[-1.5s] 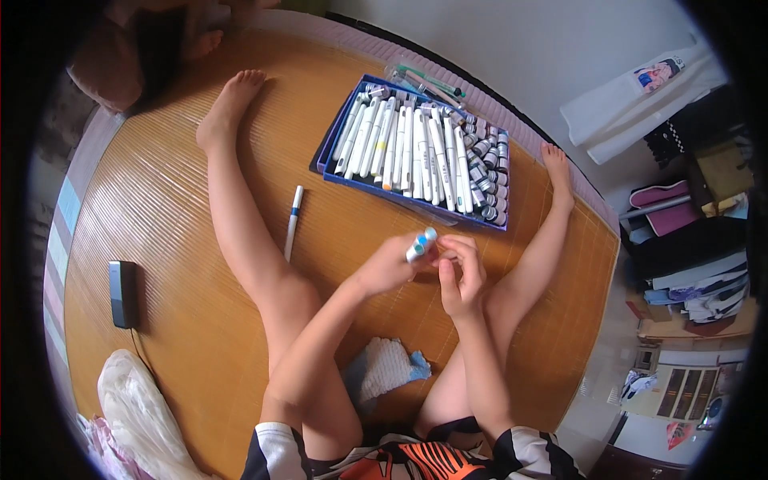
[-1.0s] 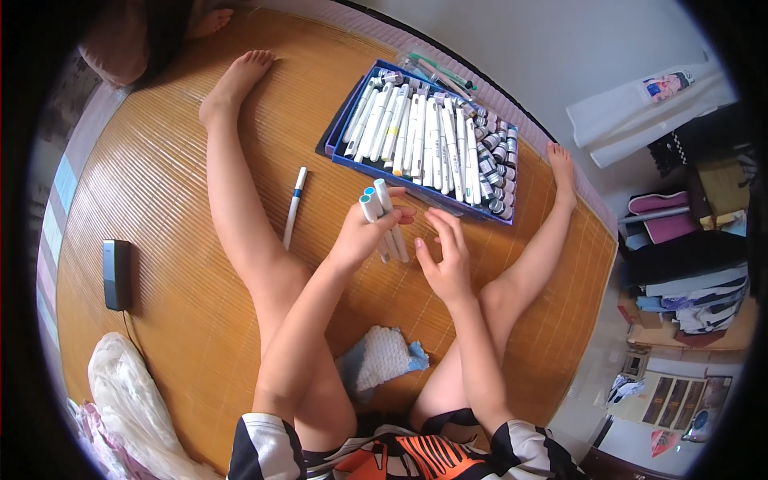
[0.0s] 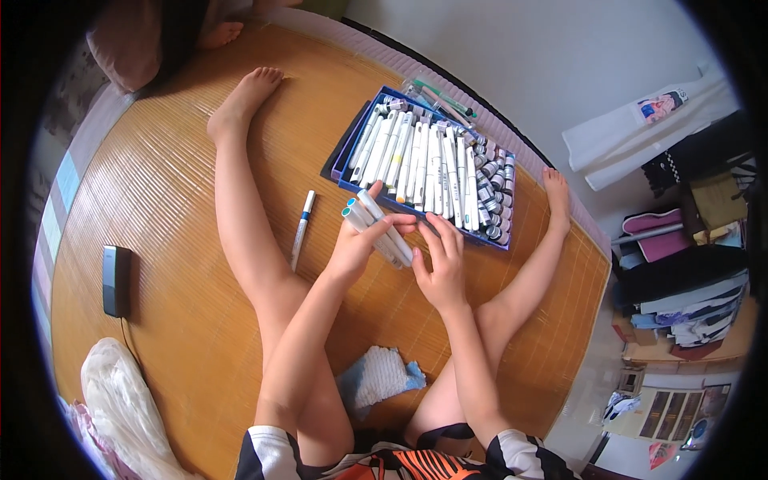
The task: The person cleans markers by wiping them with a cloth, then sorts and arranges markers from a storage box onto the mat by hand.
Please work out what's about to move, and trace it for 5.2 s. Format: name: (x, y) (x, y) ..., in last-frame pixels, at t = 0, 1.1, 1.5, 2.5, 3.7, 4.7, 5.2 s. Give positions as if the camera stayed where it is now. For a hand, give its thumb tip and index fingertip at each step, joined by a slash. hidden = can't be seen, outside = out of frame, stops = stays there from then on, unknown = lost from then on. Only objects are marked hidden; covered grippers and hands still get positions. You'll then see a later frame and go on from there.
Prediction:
white marker with dark green band: hidden (437, 170) (437, 170) (442, 167) (461, 173) (390, 206) (388, 200)
left hand: (390, 217)/(374, 185) (389, 218)/(373, 185) (389, 215)/(375, 183) (400, 205)/(390, 174) (394, 210)/(401, 197) (396, 216)/(399, 206) (394, 212)/(394, 192)
right hand: (418, 249)/(424, 226) (426, 246)/(430, 229) (432, 226)/(441, 208) (448, 211)/(445, 196) (480, 220)/(485, 206) (441, 198)/(465, 176) (446, 197)/(472, 182)

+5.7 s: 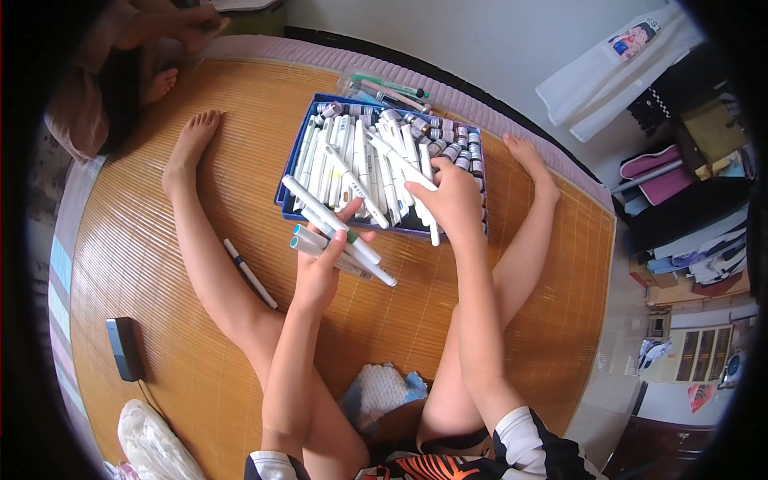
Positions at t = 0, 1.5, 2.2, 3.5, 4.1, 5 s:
bunch of white markers: (342, 250) (336, 248) (315, 239) (305, 236) stops
white marker with dark green band: (331, 220) (322, 221) (295, 215) (290, 208) stops
white marker with mint green band: hidden hidden hidden (374, 173) (374, 173) (390, 156)
left hand: (345, 229)/(345, 209) (336, 228)/(337, 210) (302, 220)/(303, 208) (297, 210)/(301, 199) stops
right hand: (412, 183)/(431, 167) (436, 175)/(453, 158) (355, 202)/(358, 177) (412, 197)/(408, 190) (403, 203)/(389, 195) (415, 175)/(417, 159)

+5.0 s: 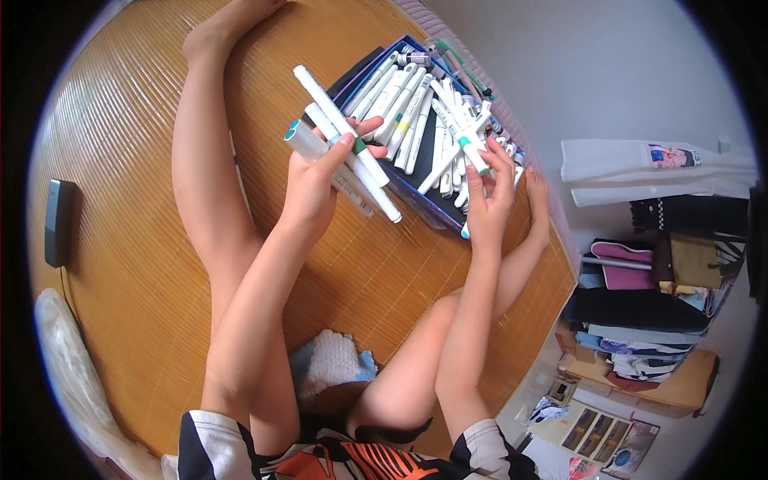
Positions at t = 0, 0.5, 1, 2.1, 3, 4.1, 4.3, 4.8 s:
bunch of white markers: (340, 166) (342, 166) (356, 187) hidden (325, 171) (330, 209) (321, 207) (308, 207)
white marker with dark green band: (342, 126) (343, 127) (372, 145) hidden (310, 151) (324, 202) (314, 203) hidden
white marker with mint green band: (458, 136) (469, 144) (400, 159) hidden (325, 153) (342, 203) (332, 200) hidden
pair of white markers with teal and yellow bands: (408, 118) (408, 118) (408, 118) (408, 118) (409, 109) (374, 168) (365, 182) hidden
left hand: (352, 131)/(358, 124) (355, 134)/(356, 123) (370, 156)/(377, 145) unknown
right hand: (470, 165)/(478, 152) (488, 168)/(497, 153) (406, 200)/(427, 184) (393, 160)/(394, 151) (387, 147)/(393, 128) (410, 235)/(411, 219) (379, 246)/(378, 232) (343, 278)/(338, 267)

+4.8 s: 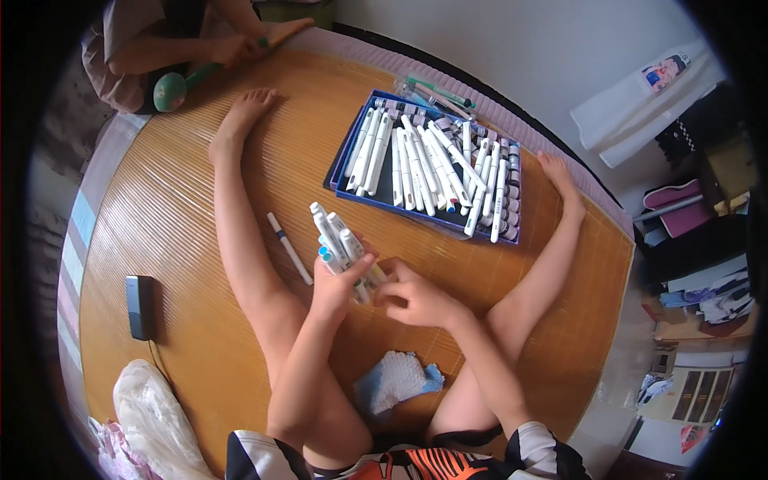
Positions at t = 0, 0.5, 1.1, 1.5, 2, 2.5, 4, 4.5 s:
white marker with dark blue band: (289, 248) (289, 248) (289, 248) (289, 248) (289, 248) (289, 248) (289, 232) (365, 333)
blue and white cloth: (397, 380) (397, 380) (397, 380) (397, 380) (397, 380) (397, 380) (415, 333) (412, 332)
bunch of white markers: (346, 253) (398, 279) (396, 303) (393, 266) (392, 264) (390, 258) stops
left hand: (370, 257)/(362, 238) (411, 288)/(409, 275) (411, 304)/(409, 286) (405, 250)/(402, 241) (396, 253)/(375, 215) (367, 318)/(353, 299) (298, 234)/(282, 231) (363, 333)/(364, 333)
right hand: (389, 302)/(382, 293) (383, 289)/(386, 272) (373, 311)/(387, 299) (395, 244)/(394, 235) (410, 243)/(413, 230) (409, 341)/(417, 322) (441, 324)/(406, 301) (430, 329)/(412, 317)

